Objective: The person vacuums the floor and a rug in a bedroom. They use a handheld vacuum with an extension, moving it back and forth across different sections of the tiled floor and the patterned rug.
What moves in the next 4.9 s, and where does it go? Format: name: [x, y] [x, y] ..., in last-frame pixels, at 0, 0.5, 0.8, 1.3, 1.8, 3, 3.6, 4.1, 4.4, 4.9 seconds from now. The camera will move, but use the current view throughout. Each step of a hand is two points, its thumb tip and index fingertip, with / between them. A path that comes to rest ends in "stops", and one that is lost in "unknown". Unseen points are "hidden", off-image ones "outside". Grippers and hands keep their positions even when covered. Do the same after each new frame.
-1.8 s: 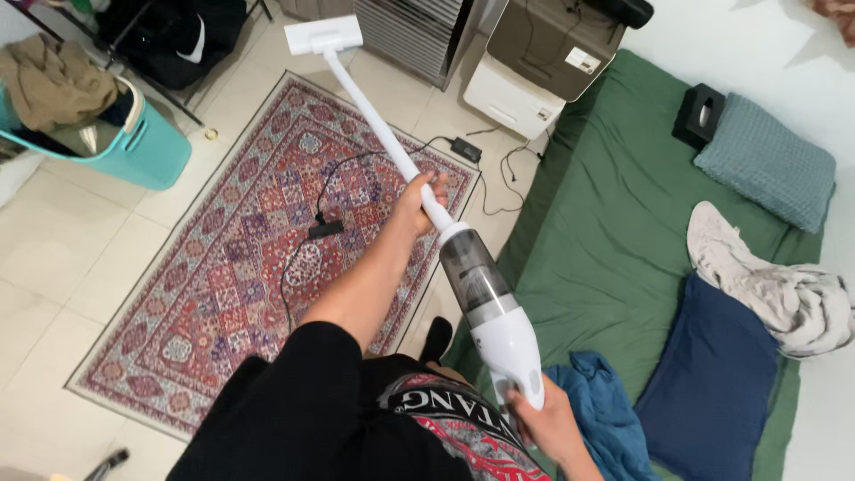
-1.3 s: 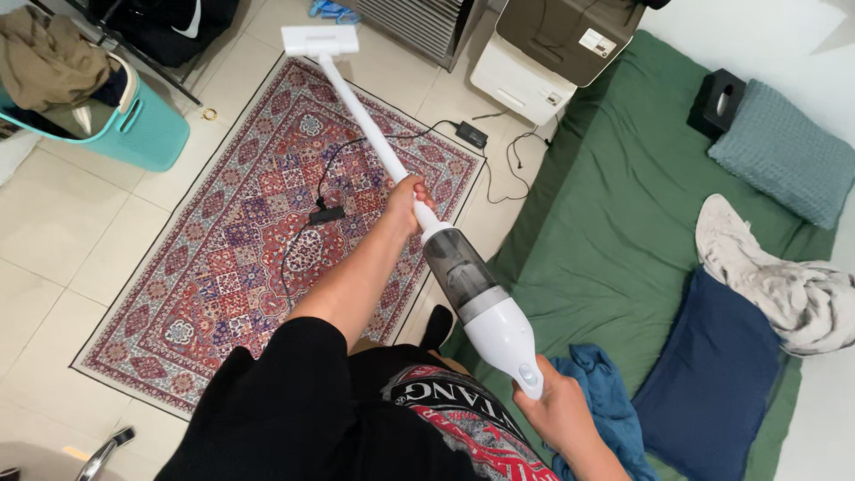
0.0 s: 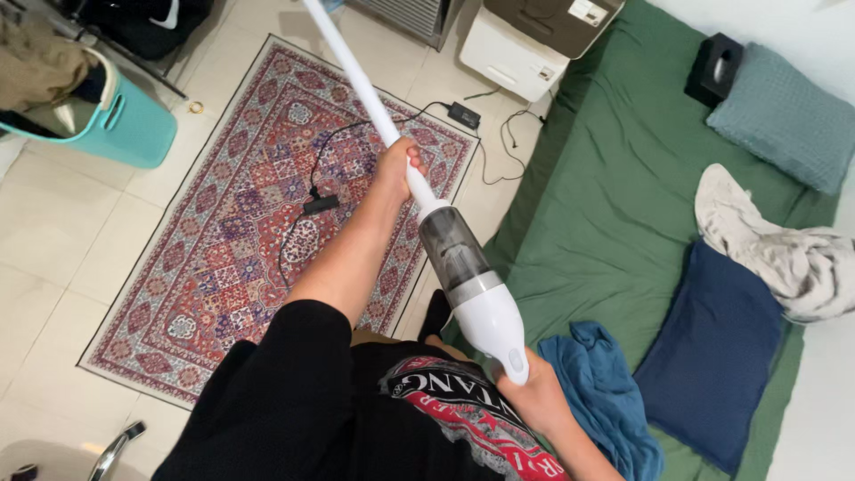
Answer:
white stick vacuum cleaner: [445, 234] [442, 228] [447, 226] [449, 225] [448, 229] [462, 278] [453, 293] [449, 277] [426, 279] [418, 292]
left hand: [415, 142]/[409, 150] [415, 130]/[409, 137] [420, 121]/[413, 128] [427, 123]/[421, 130] [423, 133]/[415, 140] [366, 114]/[377, 132] [419, 216]/[414, 221] [412, 203]/[415, 213] [415, 244]/[414, 247] [359, 299]/[361, 300]
right hand: [499, 375]/[495, 354] [500, 376]/[495, 356] [498, 378]/[493, 359] [498, 368]/[495, 351] [497, 378]/[500, 373] [543, 425]/[531, 407] [514, 414]/[502, 398] [513, 400]/[506, 380] [476, 376]/[473, 362] [450, 377]/[451, 364]

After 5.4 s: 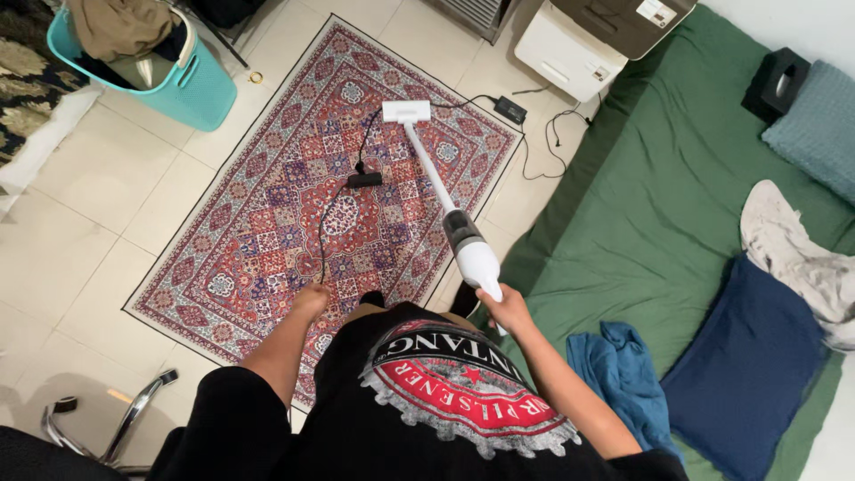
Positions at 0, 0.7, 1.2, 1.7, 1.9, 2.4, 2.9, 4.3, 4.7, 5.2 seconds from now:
white stick vacuum cleaner: [460, 227] [451, 243] [460, 252] [471, 351] [458, 364] [416, 318] [405, 266] [369, 306] [368, 275] [342, 288]
left hand: [332, 287]/[329, 288] [319, 293]/[314, 291] [300, 319]/[293, 317] [316, 325]/[306, 322] [326, 334]/[318, 328] [273, 361]/[265, 351] [194, 351]/[188, 342] outside outside [319, 354]/[316, 364]
right hand: [479, 291]/[484, 297] [471, 303]/[474, 313] [485, 313]/[496, 319] [497, 441]/[506, 438] [483, 456]/[485, 451] [422, 386]/[417, 399] [401, 324]/[410, 334] [351, 362]/[350, 374] [346, 329]/[345, 338] [317, 347]/[308, 350]

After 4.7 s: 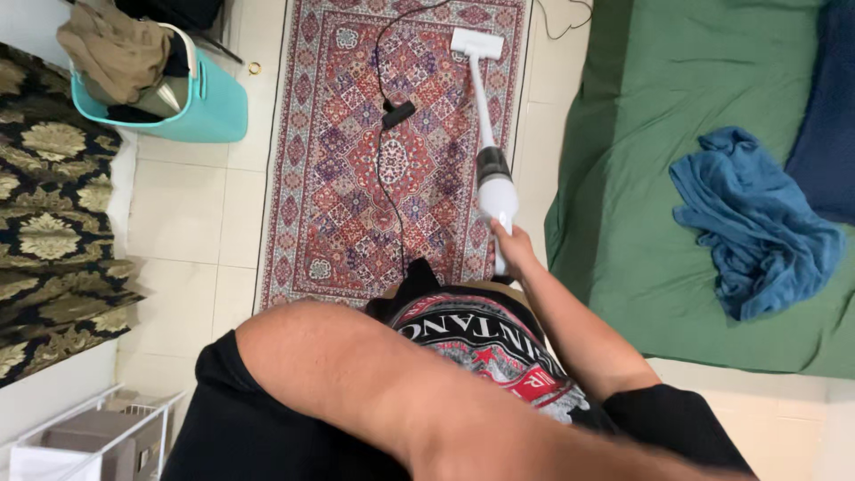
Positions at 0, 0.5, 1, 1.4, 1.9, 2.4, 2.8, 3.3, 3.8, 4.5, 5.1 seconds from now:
white stick vacuum cleaner: [492, 162] [478, 180] [477, 150] [468, 183] [462, 152] [460, 208] [487, 231] [506, 170] [490, 140] [479, 274] [449, 268]
left hand: outside [485, 246]/[482, 260] [482, 208]/[489, 219] [471, 244]/[477, 254] [465, 207]/[464, 211] [464, 271]/[453, 280] [503, 294]/[479, 295] [504, 214]/[518, 226] [485, 184]/[501, 194] [465, 343]/[479, 354] [430, 332]/[439, 344]
right hand: [494, 220]/[493, 230] [481, 241]/[472, 249] [484, 208]/[482, 219] [475, 248]/[471, 254] [509, 237]/[503, 232] [577, 297]/[578, 300] [636, 299]/[639, 304] [655, 315]/[653, 319] [676, 300]/[675, 305] [637, 274]/[639, 276] [622, 294]/[624, 295]

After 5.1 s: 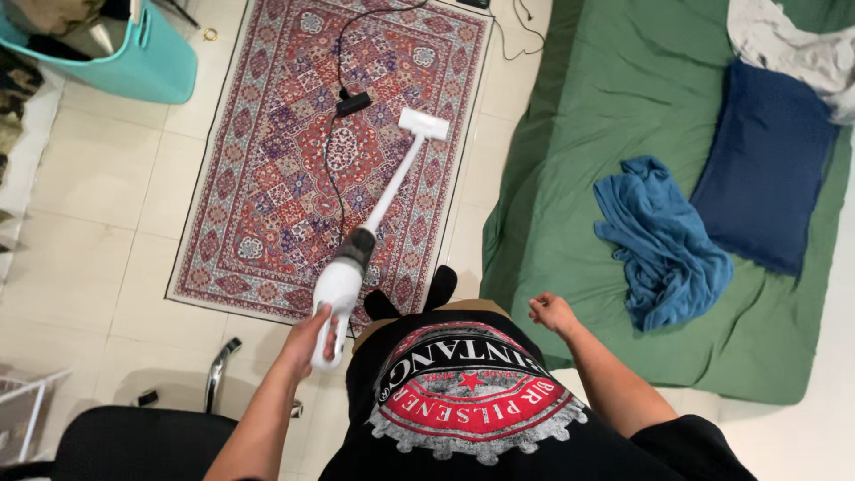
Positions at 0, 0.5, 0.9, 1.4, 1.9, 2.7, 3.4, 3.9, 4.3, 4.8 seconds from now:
white stick vacuum cleaner: [358, 246] [397, 152] [383, 172] [346, 296] [371, 387] [375, 316] [308, 410] [336, 459] [352, 408] [293, 395]
left hand: [326, 307]/[336, 322] [382, 197]/[381, 214] [364, 223]/[365, 240] [321, 371]/[323, 387] [356, 477]/outside [368, 372]/[383, 381] outside outside outside [286, 480]/outside
right hand: [525, 297]/[529, 299] [513, 324]/[518, 328] [511, 333]/[513, 338] [544, 294]/[545, 296] [563, 312]/[566, 314] [586, 334]/[586, 334] [560, 333]/[562, 330] [520, 329]/[523, 324] [534, 327]/[536, 322] [547, 334]/[550, 331]

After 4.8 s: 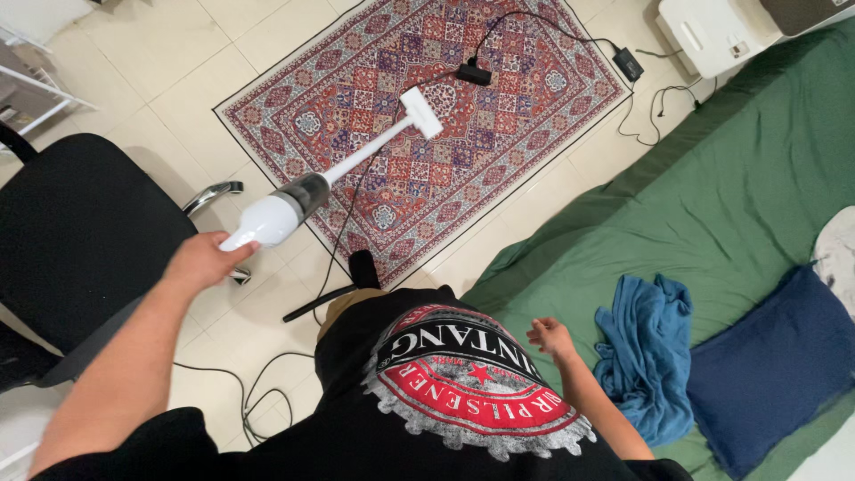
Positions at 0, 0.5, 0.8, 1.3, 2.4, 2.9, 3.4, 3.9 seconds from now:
white stick vacuum cleaner: [309, 192] [259, 257] [313, 259] [360, 164] [451, 157] [418, 75] outside outside
left hand: [256, 248]/[236, 253] [207, 336]/[200, 350] [293, 332]/[298, 346] [364, 215]/[386, 222] [482, 204]/[487, 221] [462, 142]/[470, 155] [385, 146]/[400, 148] [347, 128]/[366, 136]
right hand: [529, 314]/[530, 318] [526, 305]/[528, 308] [490, 285]/[491, 290] [373, 247]/[385, 231] [508, 234]/[510, 209] [471, 141]/[477, 113] [386, 60]/[395, 44] [399, 65]/[406, 38]

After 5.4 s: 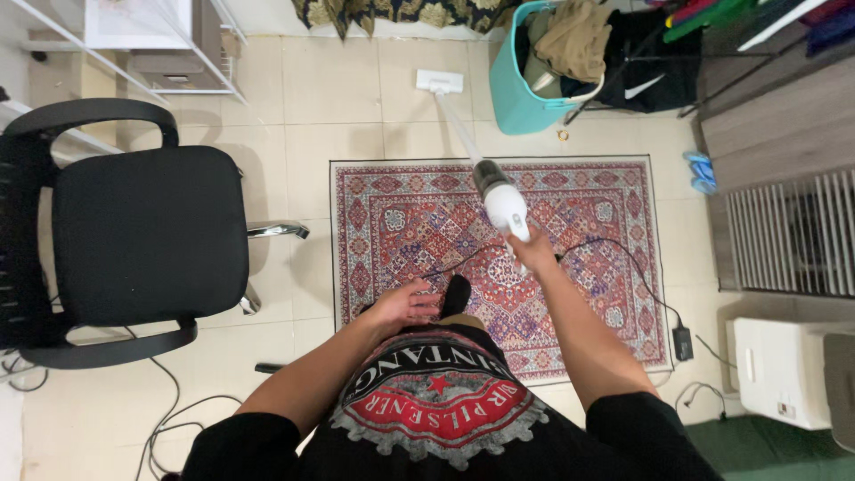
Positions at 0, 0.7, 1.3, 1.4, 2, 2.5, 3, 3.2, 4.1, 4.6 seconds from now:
white stick vacuum cleaner: [489, 175] [503, 216] [458, 139] [453, 134] [456, 201] [474, 236] [436, 157] [421, 141] [442, 212] [376, 144]
left hand: [417, 281]/[428, 288] [422, 286]/[433, 293] [403, 291]/[416, 294] [405, 292]/[417, 294] [404, 286]/[414, 291] [302, 337]/[301, 336] [309, 312]/[304, 314] [315, 316]/[306, 317] [268, 250]/[260, 246] [216, 286]/[210, 287]
right hand: [506, 235]/[514, 236] [536, 288]/[549, 268] [476, 196]/[486, 191] [467, 190]/[474, 190] [480, 264]/[486, 264] [504, 304]/[513, 301] [458, 212]/[464, 219] [440, 196]/[445, 201] [465, 285]/[478, 276] [389, 209]/[399, 213]

